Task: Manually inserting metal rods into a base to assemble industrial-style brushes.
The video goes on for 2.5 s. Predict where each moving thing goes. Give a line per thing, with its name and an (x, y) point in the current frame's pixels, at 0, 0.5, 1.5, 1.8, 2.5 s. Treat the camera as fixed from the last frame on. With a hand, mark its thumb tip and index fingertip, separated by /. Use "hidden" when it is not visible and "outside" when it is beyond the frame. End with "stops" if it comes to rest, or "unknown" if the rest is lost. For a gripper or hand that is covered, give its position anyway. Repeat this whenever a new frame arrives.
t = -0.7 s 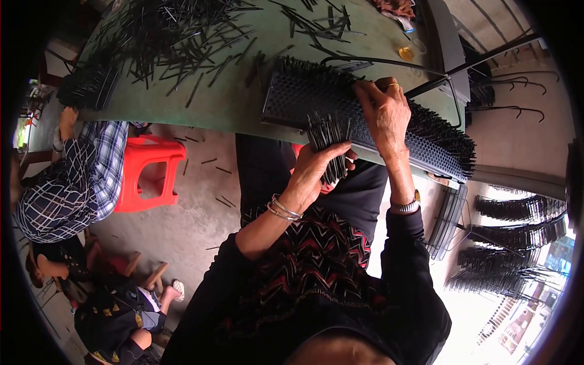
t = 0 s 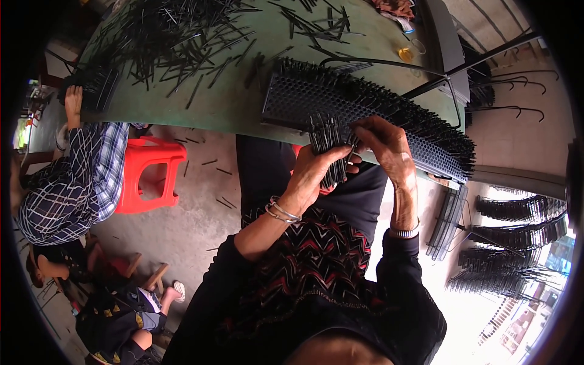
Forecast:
bundle of thin black rods: (328, 151) (317, 145) (322, 150) stops
small pinch of black rods: (352, 141) (358, 127) (370, 99) (371, 100) hidden
right hand: (360, 132)/(355, 127) (369, 118)/(367, 116) (377, 89)/(377, 83) (378, 89)/(378, 83) (366, 90)/(366, 83)

